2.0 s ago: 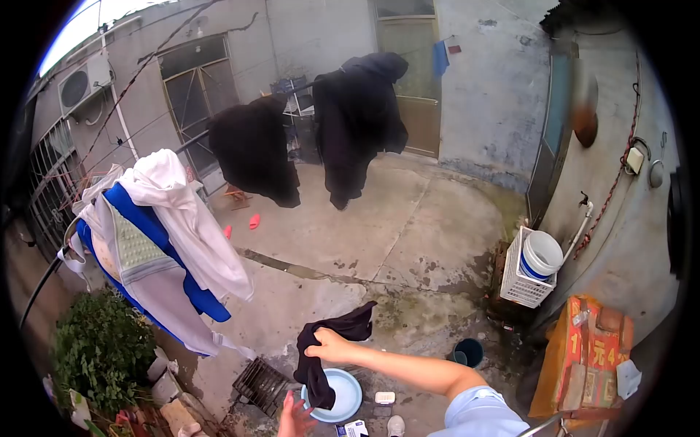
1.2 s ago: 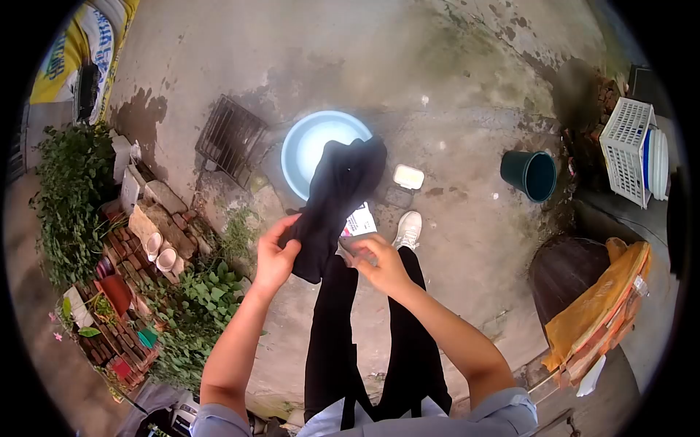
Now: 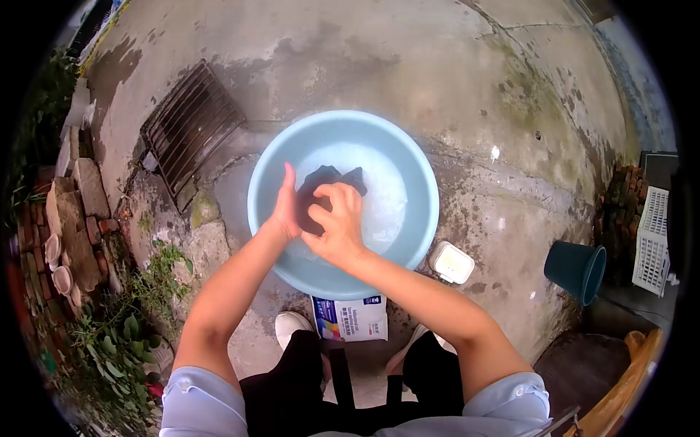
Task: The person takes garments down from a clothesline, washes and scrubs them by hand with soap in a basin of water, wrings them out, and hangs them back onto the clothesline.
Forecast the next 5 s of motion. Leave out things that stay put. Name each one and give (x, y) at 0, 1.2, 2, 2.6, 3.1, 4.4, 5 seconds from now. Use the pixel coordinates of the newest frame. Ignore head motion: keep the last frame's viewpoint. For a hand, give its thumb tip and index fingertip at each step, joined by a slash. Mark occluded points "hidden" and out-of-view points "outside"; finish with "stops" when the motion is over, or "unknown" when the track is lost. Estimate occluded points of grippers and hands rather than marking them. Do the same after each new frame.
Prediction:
small black garment: (323, 191) (315, 211) (325, 212) (336, 224) (327, 213) (327, 206) (334, 206)
left hand: (291, 165)/(332, 177) (300, 175)/(340, 184) (312, 192)/(322, 189) (322, 199)/(344, 211) (316, 200)/(325, 188) (306, 191)/(332, 198) (294, 211)/(292, 204)
right hand: (312, 223)/(320, 211) (296, 244)/(303, 232) (342, 208)/(341, 190) (326, 167)/(336, 160) (330, 224)/(336, 212) (291, 235)/(298, 231) (388, 202)/(395, 193)

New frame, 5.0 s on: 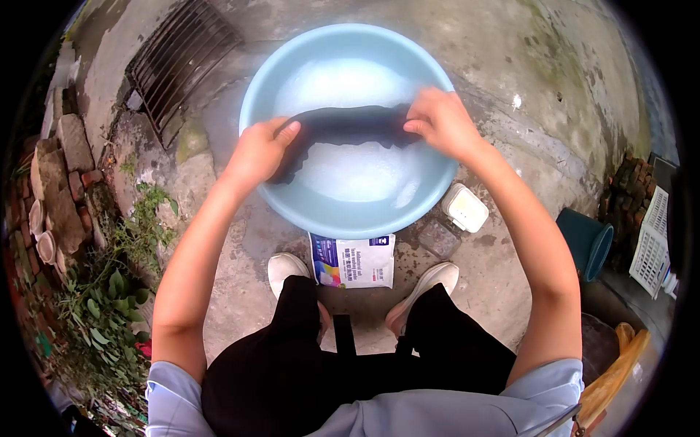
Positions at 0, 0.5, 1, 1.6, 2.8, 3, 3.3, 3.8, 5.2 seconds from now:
small black garment: (345, 126) (342, 120) (343, 126) (357, 123) (339, 111) (340, 121) (343, 112) (328, 119) (349, 146)
pale soap bar: (466, 208) (466, 208) (466, 208) (462, 205) (317, 139) (327, 140) (312, 107) (359, 104) hidden
left hand: (296, 130)/(293, 124) (278, 76)/(296, 85) (272, 164)/(274, 121) (335, 149)/(336, 115) (326, 129)/(305, 127) (324, 121)/(320, 118) (329, 115)/(342, 113) (374, 108)/(350, 89) (325, 98)/(321, 100)
right hand: (409, 126)/(418, 117) (414, 145)/(417, 120) (443, 120)/(450, 112) (468, 213)/(469, 206) (364, 113)/(365, 85) (355, 143)/(357, 129) (337, 120)/(344, 112) (364, 101)/(348, 98) (367, 100)/(360, 110)

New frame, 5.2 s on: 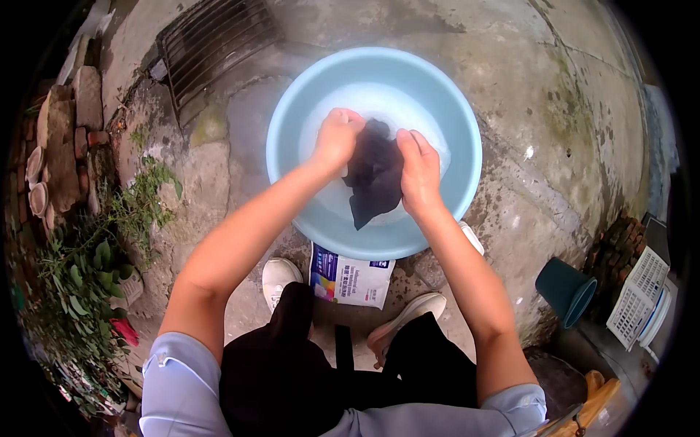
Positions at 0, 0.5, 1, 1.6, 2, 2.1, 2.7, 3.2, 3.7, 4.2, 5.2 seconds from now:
small black garment: (374, 170) (391, 155) (372, 148) (398, 169) (383, 178) (379, 165) (387, 157) (380, 151) (341, 156) (365, 164) (395, 148)
pale soap bar: hidden (387, 165) (402, 181) (347, 136) hidden hidden hidden (407, 189) (400, 165) (388, 172) hidden
left hand: (360, 118)/(355, 119) (400, 167)/(386, 146) (398, 185)/(396, 156) (410, 157)/(403, 127) (365, 143)/(376, 154) (359, 144)/(377, 154) (368, 119)/(386, 144) (430, 198)/(401, 181) (413, 180)/(395, 133) (357, 108)/(367, 123) (421, 182)/(432, 158)
right hand: (403, 132)/(393, 138) (400, 153)/(387, 143) (413, 142)/(379, 149) (405, 150)/(379, 145) (398, 146)/(375, 148) (389, 147)/(379, 142) (379, 139)/(380, 144) (409, 132)/(385, 136) (407, 147)/(379, 140) (406, 144)/(383, 138) (408, 141)/(382, 134)

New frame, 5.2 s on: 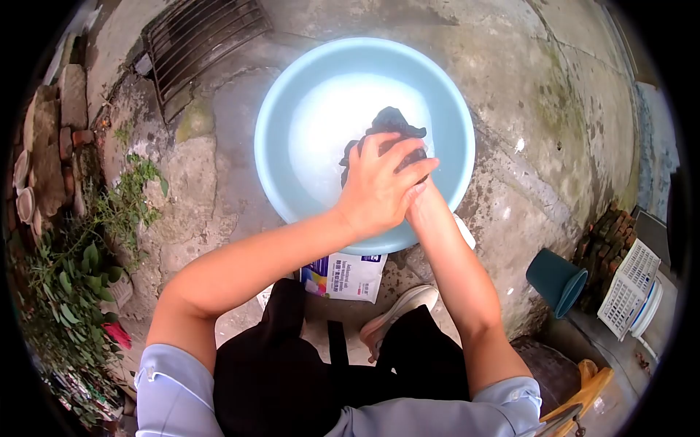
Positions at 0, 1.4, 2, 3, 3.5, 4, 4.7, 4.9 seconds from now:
small black garment: (388, 140) (377, 134) (356, 171) (363, 155) (346, 148) (352, 146) (372, 147) (358, 154)
pale soap bar: hidden (376, 174) (402, 171) (441, 217) (455, 234) stops
left hand: (416, 175)/(428, 150) (356, 122)/(358, 131) (346, 130)/(366, 140) (346, 120)/(363, 118) (329, 123)/(337, 122) (341, 114)/(361, 128) (359, 143)/(360, 146) (345, 123)/(337, 130)
right hand: (401, 132)/(375, 125) (361, 117)/(371, 115) (388, 172)/(388, 154) (388, 181)/(387, 153) (361, 140)/(371, 135) (340, 160)/(352, 154) (387, 124)/(397, 121) (380, 146)/(392, 133)

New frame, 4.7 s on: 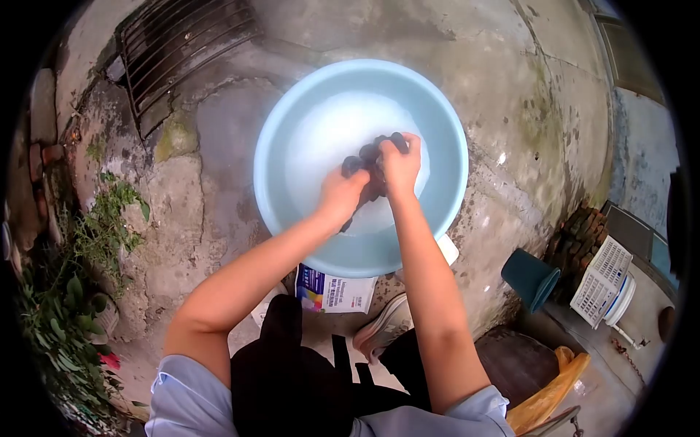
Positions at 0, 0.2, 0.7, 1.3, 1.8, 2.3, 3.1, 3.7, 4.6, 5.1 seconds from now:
small black garment: (370, 172) (355, 178) (364, 193) (363, 182) (364, 177) (361, 192) (361, 156) (365, 172) (352, 162) (378, 181)
left hand: (359, 169)/(358, 171) (347, 151)/(333, 152) (356, 173)/(364, 171) (363, 154)/(372, 171) (334, 203)/(356, 159) (359, 152)/(377, 171) (355, 136)/(364, 142) (373, 164)/(368, 161) (353, 127)/(374, 148) (348, 197)/(335, 155)
right hand: (384, 147)/(393, 143) (376, 169)/(387, 155) (377, 166)/(383, 154) (354, 195)/(360, 207) (369, 196)/(388, 160) (340, 215)/(349, 204) (369, 177)/(383, 158) (387, 131)/(391, 137) (314, 195)/(329, 184) (418, 166)/(424, 176)

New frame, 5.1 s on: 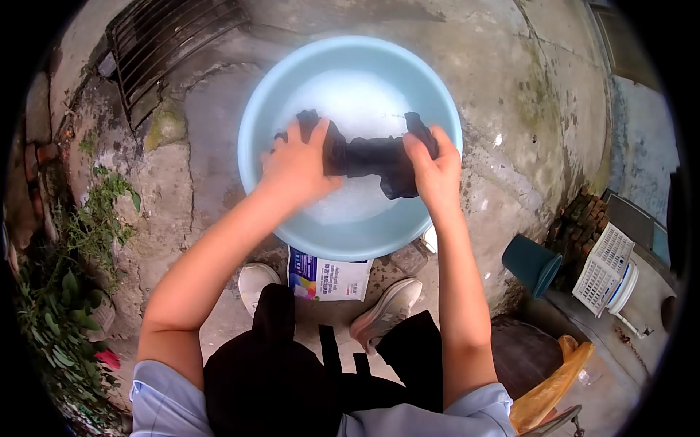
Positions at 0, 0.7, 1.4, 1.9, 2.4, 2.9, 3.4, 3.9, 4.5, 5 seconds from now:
small black garment: (366, 156) (349, 142) (350, 156) (343, 157) (358, 168) (343, 168) (340, 169) (363, 141) (335, 154) (372, 154)
left hand: (337, 175)/(323, 133) (328, 134)/(340, 106) (354, 134)/(359, 153) (343, 119)/(357, 126) (350, 140)/(364, 156) (327, 159)/(340, 140) (362, 118)/(378, 149) (343, 159)/(340, 109) (330, 90)/(371, 121) (357, 158)/(351, 145)
right hand: (408, 137)/(414, 149) (369, 158)/(382, 117) (361, 109)/(369, 112) (361, 158)/(372, 134) (363, 114)/(373, 114) (355, 168)/(365, 149) (318, 201)/(327, 192) (389, 143)/(413, 124) (314, 195)/(318, 180) (380, 130)/(392, 133)

